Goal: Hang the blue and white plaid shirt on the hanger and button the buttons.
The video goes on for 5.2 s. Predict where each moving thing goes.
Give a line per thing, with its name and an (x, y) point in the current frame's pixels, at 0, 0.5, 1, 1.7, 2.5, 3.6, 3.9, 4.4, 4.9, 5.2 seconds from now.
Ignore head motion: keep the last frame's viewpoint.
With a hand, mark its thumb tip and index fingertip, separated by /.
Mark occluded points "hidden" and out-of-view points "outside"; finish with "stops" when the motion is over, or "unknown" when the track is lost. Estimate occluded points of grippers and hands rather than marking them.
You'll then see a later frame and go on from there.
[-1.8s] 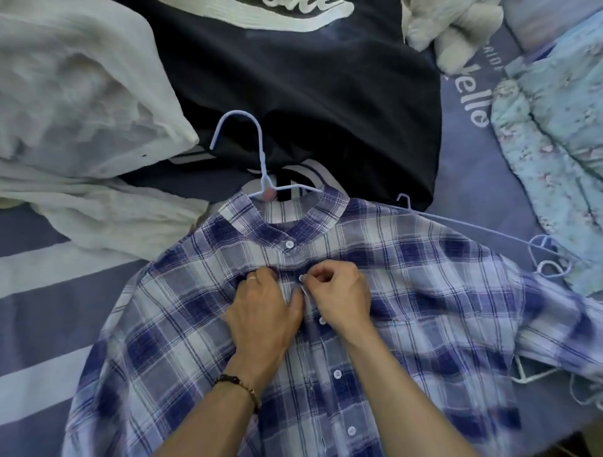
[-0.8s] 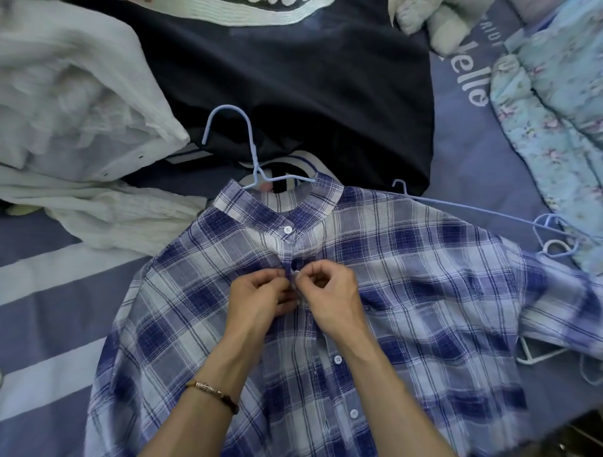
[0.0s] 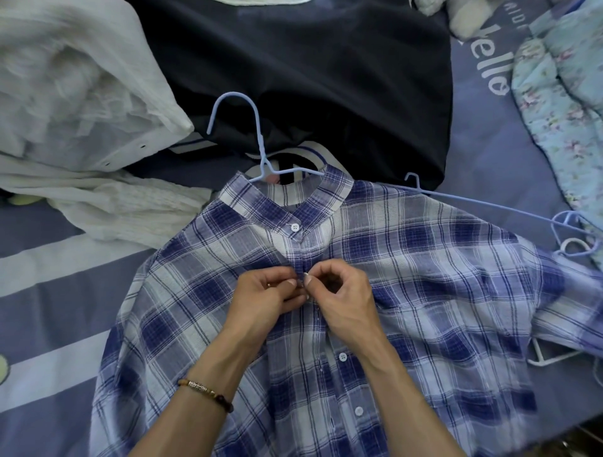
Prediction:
blue and white plaid shirt: (306, 339) (311, 337) (308, 340) (316, 340) (314, 341) (319, 343) (320, 344) (322, 344) (327, 332) (316, 335)
left hand: (297, 282)/(300, 275) (310, 275)/(315, 280) (309, 269)/(315, 275) (335, 282)/(305, 266) (313, 313)/(315, 315) (322, 323)/(325, 317) (326, 321)/(327, 320) (330, 310)/(333, 313) (328, 339)/(316, 315) (319, 366)/(314, 383)
right hand: (305, 277)/(305, 279) (314, 273)/(313, 280) (313, 273)/(309, 271) (353, 303)/(341, 301) (330, 311)/(328, 318) (330, 314)/(329, 319) (333, 317)/(328, 321) (338, 314)/(336, 315) (365, 356)/(359, 347) (335, 354)/(332, 352)

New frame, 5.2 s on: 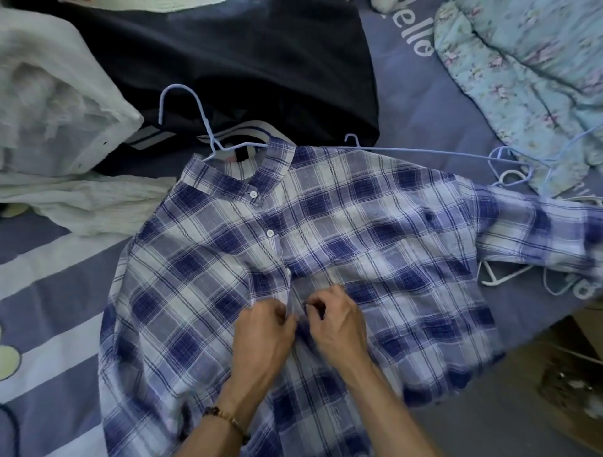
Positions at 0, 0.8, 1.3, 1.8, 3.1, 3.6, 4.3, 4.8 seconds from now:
blue and white plaid shirt: (287, 287) (292, 290) (291, 287) (294, 288) (297, 306) (296, 305) (299, 300) (301, 303)
left hand: (293, 312)/(289, 326) (311, 333)/(317, 329) (317, 322)/(317, 323) (323, 314)/(314, 317) (335, 380)/(350, 390) (338, 370)/(337, 374) (342, 394)/(332, 359) (336, 409)/(338, 433)
right hand: (308, 302)/(306, 301) (318, 324)/(314, 322) (318, 324)/(317, 322) (319, 350)/(319, 348) (340, 365)/(338, 368) (342, 371)/(338, 374) (370, 397)/(362, 390) (351, 398)/(354, 403)

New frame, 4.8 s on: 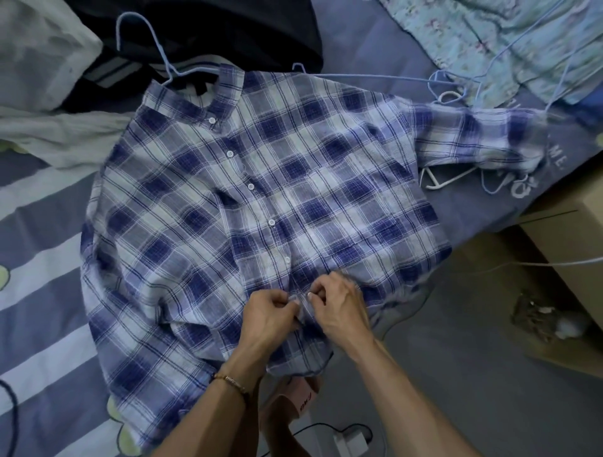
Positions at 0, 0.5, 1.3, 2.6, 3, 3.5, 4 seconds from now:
blue and white plaid shirt: (259, 207) (261, 211) (262, 211) (260, 216) (264, 220) (265, 224) (265, 225)
left hand: (298, 298)/(298, 314) (310, 306)/(317, 308) (317, 299)/(317, 306) (310, 334)/(302, 354) (325, 338)/(330, 348) (332, 351)/(331, 368) (336, 352)/(336, 359)
right hand: (310, 288)/(313, 292) (316, 299)/(315, 305) (322, 299)/(317, 297) (340, 307)/(344, 307) (346, 335)/(343, 340) (338, 346)/(336, 351) (341, 347)/(335, 347)

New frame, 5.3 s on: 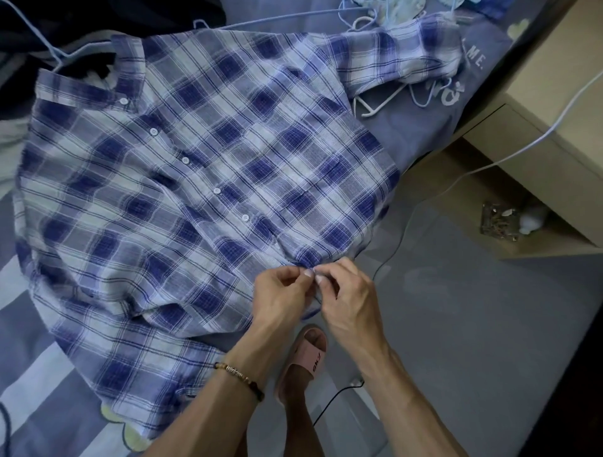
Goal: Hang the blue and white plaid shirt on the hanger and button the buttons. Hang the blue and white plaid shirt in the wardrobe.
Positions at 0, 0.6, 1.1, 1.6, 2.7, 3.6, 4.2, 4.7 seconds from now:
blue and white plaid shirt: (207, 188) (209, 188) (214, 188) (206, 178) (124, 85) hidden hidden hidden
light blue hanger: (55, 52) (55, 52) (55, 52) (55, 52) outside hidden hidden hidden
left hand: (311, 270)/(317, 279) (311, 259)/(318, 274) (300, 239)/(297, 254) (285, 217)/(288, 226) outside unknown
right hand: (320, 273)/(314, 272) (321, 261)/(323, 276) (330, 277)/(332, 290) (359, 225)/(346, 231) outside unknown

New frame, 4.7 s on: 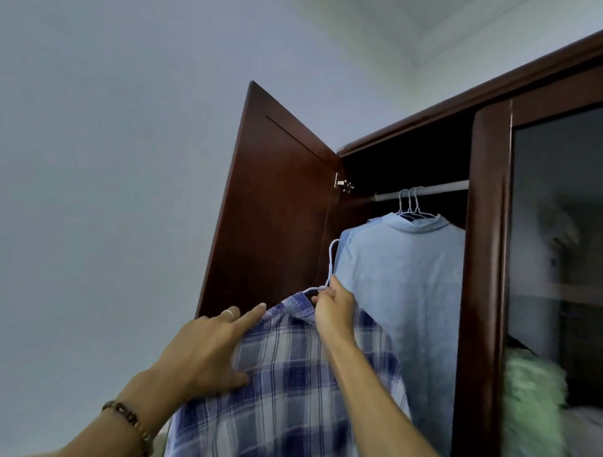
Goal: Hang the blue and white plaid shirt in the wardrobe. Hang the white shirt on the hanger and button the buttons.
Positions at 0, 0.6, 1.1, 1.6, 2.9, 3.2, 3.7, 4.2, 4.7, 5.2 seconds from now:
blue and white plaid shirt: (287, 391) (381, 283) (403, 256) (388, 285) hidden hidden hidden hidden hidden hidden
light blue hanger: (329, 281) (403, 215) (422, 198) (417, 216) hidden hidden hidden hidden hidden hidden
left hand: (258, 363)/(269, 288) (349, 280)/(353, 242) (386, 240)/(385, 210) (361, 260)/(354, 245) unknown
right hand: (329, 290)/(328, 270) (398, 230)/(404, 216) (411, 203)/(411, 202) (391, 229)/(404, 217) unknown

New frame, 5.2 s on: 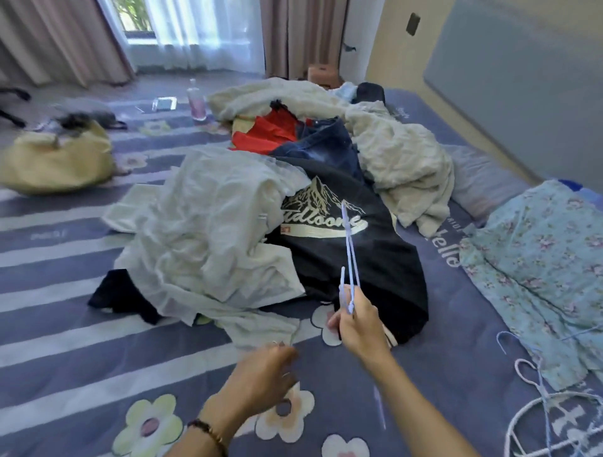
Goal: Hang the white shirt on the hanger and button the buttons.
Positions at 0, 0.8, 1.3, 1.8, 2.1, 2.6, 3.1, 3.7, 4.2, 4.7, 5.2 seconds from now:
light blue hanger: (354, 287) (290, 252) (301, 259) (502, 277) outside hidden hidden hidden hidden hidden outside
white shirt: (212, 231) (217, 239) (213, 240) (332, 341) (427, 342) outside (477, 420) outside outside (547, 366) (529, 369)
left hand: (295, 367)/(301, 351) (269, 277)/(277, 270) (283, 225)/(293, 242) outside (564, 269)/(516, 202) outside outside unknown
right hand: (342, 288)/(334, 299) (272, 241)/(286, 245) (273, 257)/(301, 256) (487, 289)/(494, 302) outside unknown

